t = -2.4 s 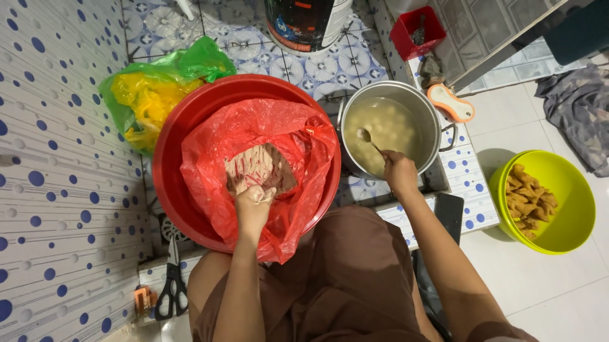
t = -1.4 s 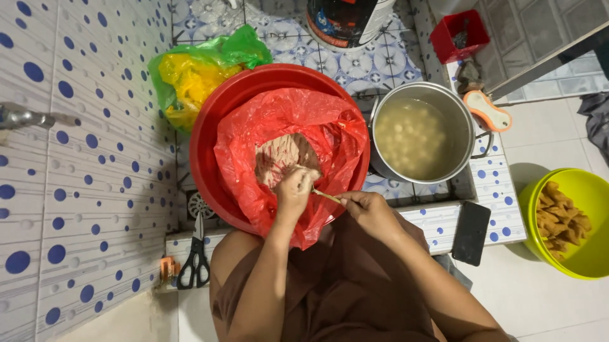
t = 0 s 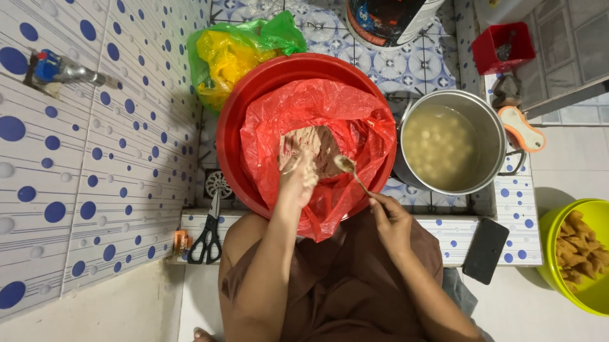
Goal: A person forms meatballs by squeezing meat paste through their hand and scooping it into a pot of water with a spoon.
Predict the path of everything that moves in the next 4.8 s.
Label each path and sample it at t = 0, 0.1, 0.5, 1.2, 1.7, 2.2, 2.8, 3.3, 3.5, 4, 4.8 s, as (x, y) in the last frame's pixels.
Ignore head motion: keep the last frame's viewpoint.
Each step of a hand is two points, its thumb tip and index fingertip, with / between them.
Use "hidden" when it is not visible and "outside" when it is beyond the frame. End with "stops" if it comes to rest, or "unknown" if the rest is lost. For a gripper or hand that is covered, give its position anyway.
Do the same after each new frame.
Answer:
small gold spoon: (355, 176) (361, 172) (367, 165) (364, 165) (365, 165) (365, 165) (366, 165) (369, 166) (370, 164) (347, 170) (338, 184)
pale meatball: hidden hidden (312, 169) (318, 170) (320, 172) stops
left hand: (305, 149)/(303, 157) (322, 151)/(315, 157) (333, 173)/(323, 174) (341, 175)/(329, 165) (331, 162)/(331, 174) (339, 179)/(327, 176) (343, 177)/(333, 162) (348, 178)/(332, 177) (336, 169)/(334, 168) (343, 181)/(335, 174) (323, 179)/(321, 177)
right hand: (372, 202)/(368, 194) (375, 200)/(372, 193) (376, 191)/(376, 185) (374, 190)/(373, 184) (373, 190)/(373, 184) (374, 190)/(373, 185) (375, 191)/(374, 185) (379, 191)/(378, 185) (382, 191)/(381, 185) (372, 194)/(367, 188) (362, 205)/(356, 200)

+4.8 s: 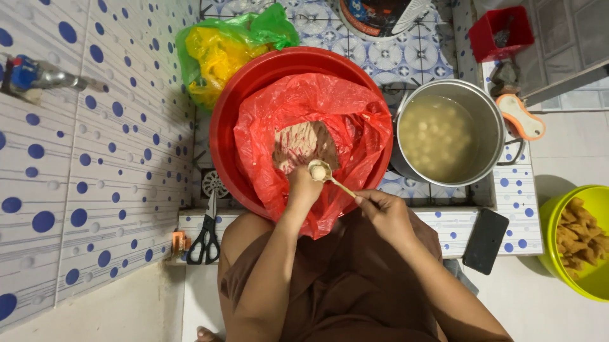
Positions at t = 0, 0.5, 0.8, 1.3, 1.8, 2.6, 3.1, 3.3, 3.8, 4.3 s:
small gold spoon: (335, 181) (425, 148) (429, 143) (405, 161) (400, 164) stops
pale meatball: (318, 172) (414, 135) (416, 137) hidden hidden hidden hidden hidden hidden hidden
left hand: (321, 176)/(319, 174) (324, 171)/(320, 175) (326, 173)/(320, 176) (331, 166)/(319, 164) (336, 164)/(327, 151) (361, 153)/(345, 143) (340, 157)/(326, 147) (309, 150)/(285, 131) (308, 145)/(291, 137) (328, 157)/(313, 153)
right hand: (360, 202)/(354, 198) (440, 170)/(438, 168) (442, 160)/(439, 156) (417, 188)/(413, 186) (409, 194)/(406, 188) stops

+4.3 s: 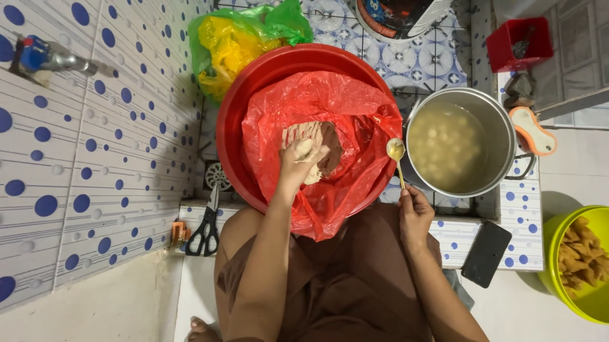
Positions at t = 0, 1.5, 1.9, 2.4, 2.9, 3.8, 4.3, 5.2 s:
small gold spoon: (398, 162) (397, 162) (397, 163) (396, 164) (395, 163) (381, 149) (337, 138) (419, 149)
pale meatball: (304, 148) (311, 149) (311, 147) (311, 146) (313, 142) (314, 143) (314, 142) (411, 132)
left hand: (328, 152)/(313, 146) (335, 156)/(323, 156) (331, 138)/(330, 142) (333, 149)/(322, 148) (343, 147)/(330, 134) (340, 152)/(330, 138) (337, 154)/(323, 140) (326, 151)/(317, 146)
right hand: (405, 191)/(404, 185) (405, 190)/(404, 184) (405, 190)/(403, 185) (405, 190)/(403, 185) (405, 191)/(402, 185) (398, 177)/(395, 170) (364, 160)/(355, 154) (436, 168)/(430, 169)

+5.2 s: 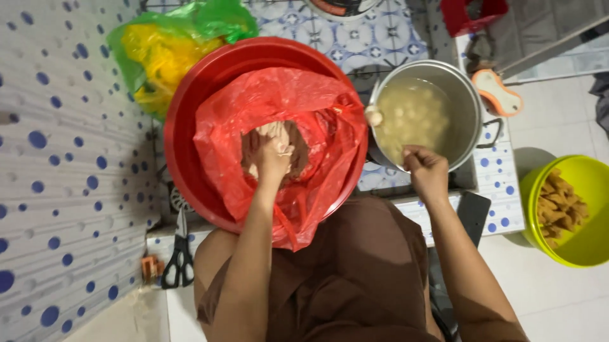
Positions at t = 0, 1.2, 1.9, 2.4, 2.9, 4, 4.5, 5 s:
small gold spoon: (385, 134) (409, 166) (248, 236) (201, 220) (313, 205) (351, 192) (352, 192) (345, 191)
left hand: (293, 149)/(283, 144) (280, 131)/(285, 136) (185, 267)/(185, 270) (203, 300)/(187, 296) (177, 236)/(224, 252) (279, 186)/(261, 171) (274, 188)/(263, 184) (276, 192)/(264, 189)
right hand: (405, 152)/(400, 153) (426, 198)/(420, 195) (262, 268)/(261, 252) (225, 238)/(221, 233) (323, 236)/(320, 230) (357, 226)/(353, 221) (360, 227)/(355, 222) (352, 225)/(347, 221)

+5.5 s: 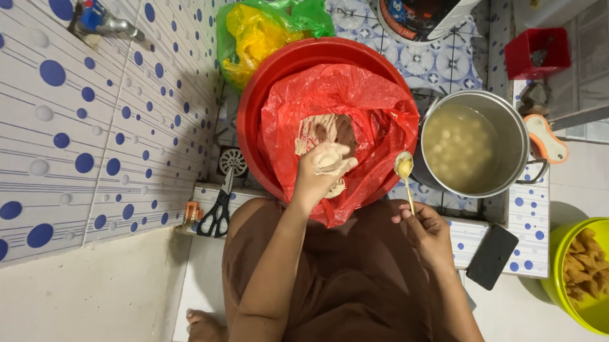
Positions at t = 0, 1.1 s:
small gold spoon: (406, 181) (359, 165)
pale meatball: (326, 160) (340, 157)
right hand: (406, 211)/(402, 206) (381, 189)/(371, 180)

